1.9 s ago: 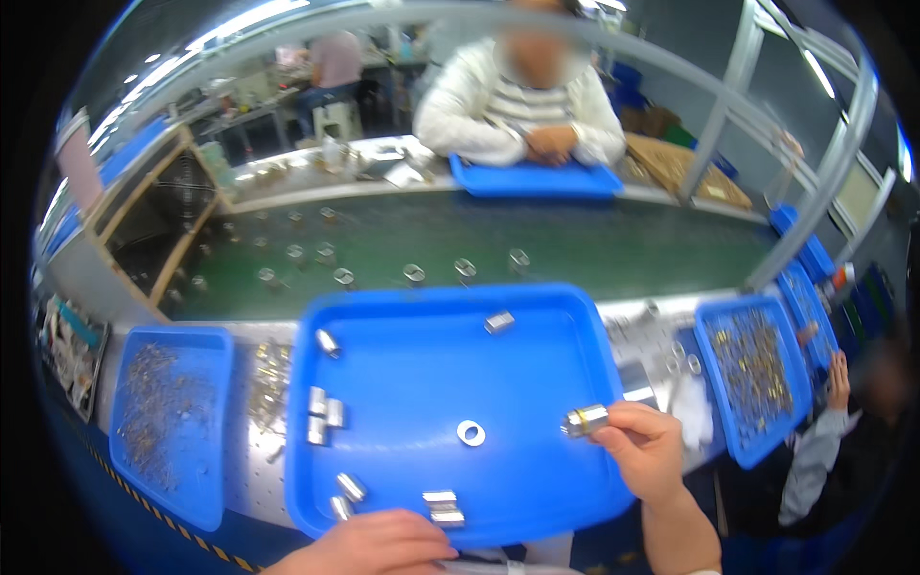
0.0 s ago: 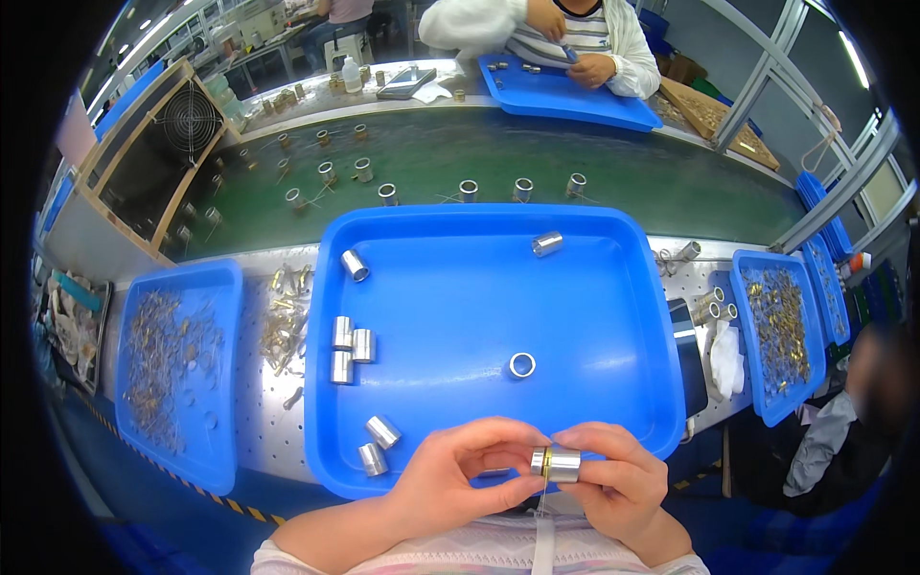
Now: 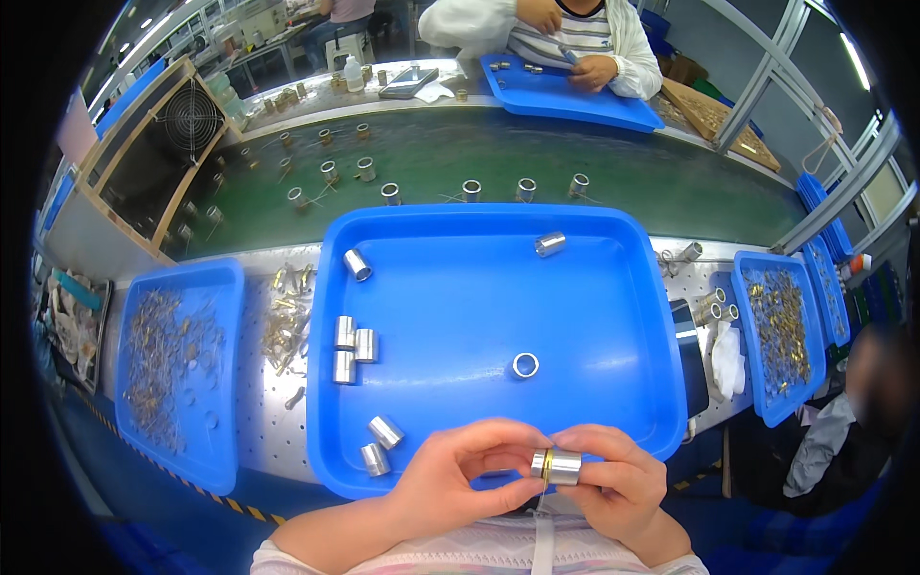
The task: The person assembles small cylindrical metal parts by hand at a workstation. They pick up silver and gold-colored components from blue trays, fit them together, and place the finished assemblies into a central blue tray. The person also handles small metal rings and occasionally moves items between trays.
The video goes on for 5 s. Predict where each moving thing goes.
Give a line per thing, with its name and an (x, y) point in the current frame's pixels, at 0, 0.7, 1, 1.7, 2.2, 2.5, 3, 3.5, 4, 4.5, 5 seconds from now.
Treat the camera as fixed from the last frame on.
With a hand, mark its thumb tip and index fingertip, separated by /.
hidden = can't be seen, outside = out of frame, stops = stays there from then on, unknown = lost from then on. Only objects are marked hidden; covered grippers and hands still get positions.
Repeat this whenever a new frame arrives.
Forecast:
silver metal cylinder: (563, 467) (499, 465) (487, 463) (486, 369) stops
gold and silver ring with wire: (543, 464) (474, 462) (462, 462) (442, 466) (250, 389) hidden hidden hidden hidden hidden hidden
left hand: (535, 489)/(543, 439) (471, 466)/(479, 413) (457, 467)/(461, 422) (431, 473)/(433, 428) (263, 403)/(244, 374) (186, 383)/(171, 352) (455, 445)/(478, 389) (451, 453)/(477, 392) unknown
right hand: (545, 484)/(564, 464) (496, 447)/(510, 436) (489, 460)/(501, 449) (499, 446)/(489, 399) (499, 441)/(490, 401) (502, 444)/(485, 410) (502, 450)/(489, 404) (498, 454)/(486, 397) unknown

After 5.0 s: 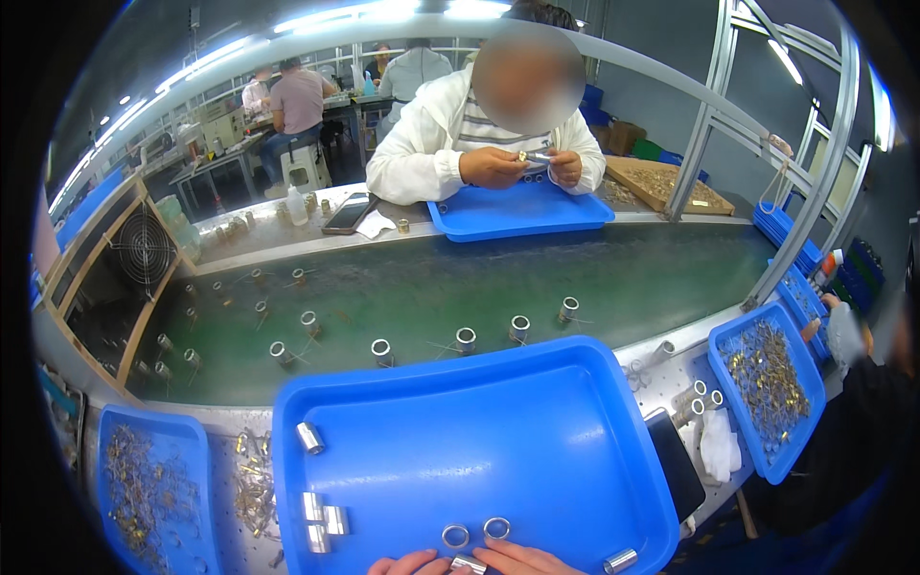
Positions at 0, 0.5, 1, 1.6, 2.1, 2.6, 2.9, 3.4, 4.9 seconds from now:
silver metal cylinder: (568, 309) (568, 309) (568, 309) (568, 309) (581, 307) (567, 506) outside outside outside
gold and silver ring with wire: hidden hidden hidden hidden hidden (545, 520) outside outside outside
left hand: outside/(451, 558) outside/(453, 557) outside/(455, 559) outside outside outside outside outside outside
right hand: outside/(466, 555) outside/(468, 555) outside/(471, 556) (610, 364)/(607, 348) (574, 302)/(588, 292) (574, 522)/(570, 509) outside outside outside

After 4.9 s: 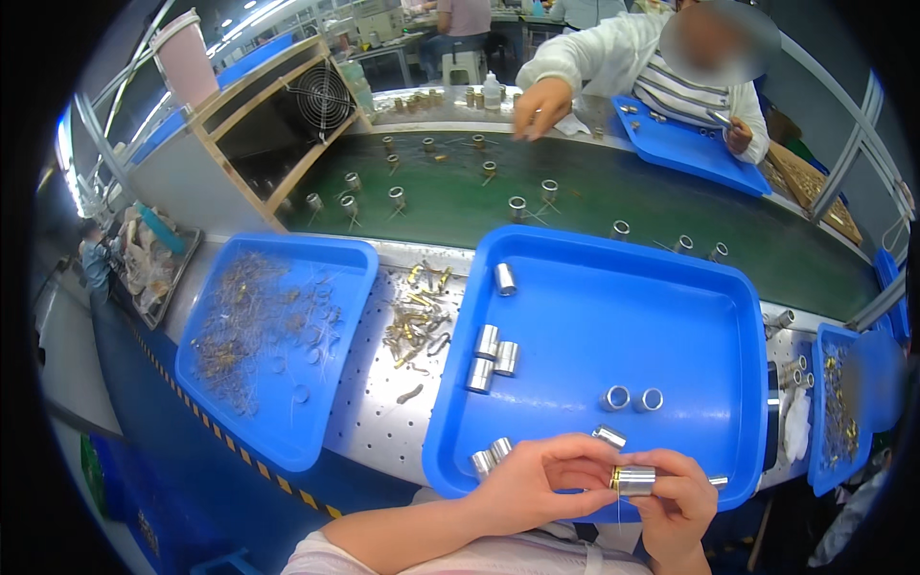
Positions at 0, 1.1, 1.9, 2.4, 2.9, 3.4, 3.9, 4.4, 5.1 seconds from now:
silver metal cylinder: (637, 480) (665, 407) stops
silver metal cylinder: (717, 253) (717, 253) (717, 253) (730, 255) (756, 402) (682, 490) (653, 480) (642, 474) (671, 492)
gold and silver ring with wire: hidden hidden hidden hidden (741, 407) (668, 489) (641, 481) (632, 473) (658, 492)
left hand: (606, 498)/(621, 458) (674, 494)/(721, 448) (600, 509)/(624, 487) (574, 514)/(608, 472) (616, 495)/(639, 468) (653, 504)/(664, 467) (625, 494)/(634, 449) (610, 477)/(622, 434) (647, 511)/(657, 470)
right hand: (617, 490)/(638, 483) (737, 464)/(712, 448) (810, 324)/(810, 312) (733, 252)/(734, 250) (760, 414)/(756, 404) (676, 502)/(689, 489) (654, 484)/(664, 468) (650, 461)/(655, 450) (659, 507)/(674, 490)

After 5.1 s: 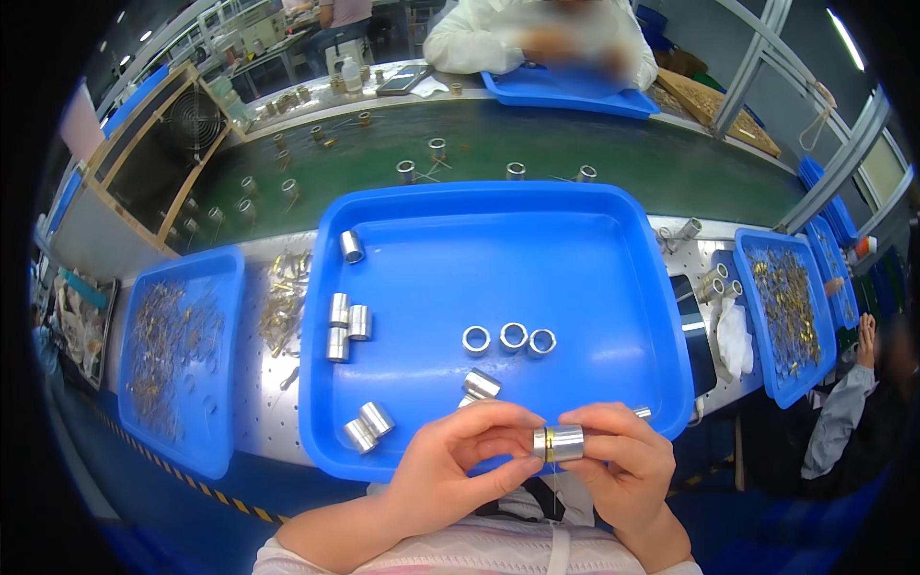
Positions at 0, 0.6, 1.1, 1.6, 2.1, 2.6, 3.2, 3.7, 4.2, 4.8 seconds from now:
silver metal cylinder: (566, 443) (491, 431) (478, 450) (484, 446) (489, 442) (495, 438) (575, 381) stops
silver cylinder with gold ring: (585, 175) (585, 175) (585, 175) (585, 175) (585, 175) (585, 175) (585, 175) (619, 184) (572, 347) (513, 434)
gold and silver ring with wire: (545, 444) (465, 432) (456, 444) (451, 443) (447, 443) (443, 442) (213, 360) hidden hidden hidden
left hand: (533, 468)/(537, 419) (466, 457)/(471, 400) (448, 449)/(457, 403) (444, 444)/(453, 399) (446, 430)/(452, 391) (427, 441)/(432, 396) (226, 385)/(211, 355) (318, 398)/(320, 372) (470, 445)/(480, 390) (489, 465)/(485, 410)
right hand: (554, 462)/(564, 441) (480, 436)/(494, 426) (469, 439)/(481, 428) (474, 441)/(478, 434) (497, 453)/(496, 442) (498, 435)/(513, 423) (634, 312)/(643, 299) (619, 185)/(621, 181) (591, 362)/(595, 337) (522, 454)/(531, 429)

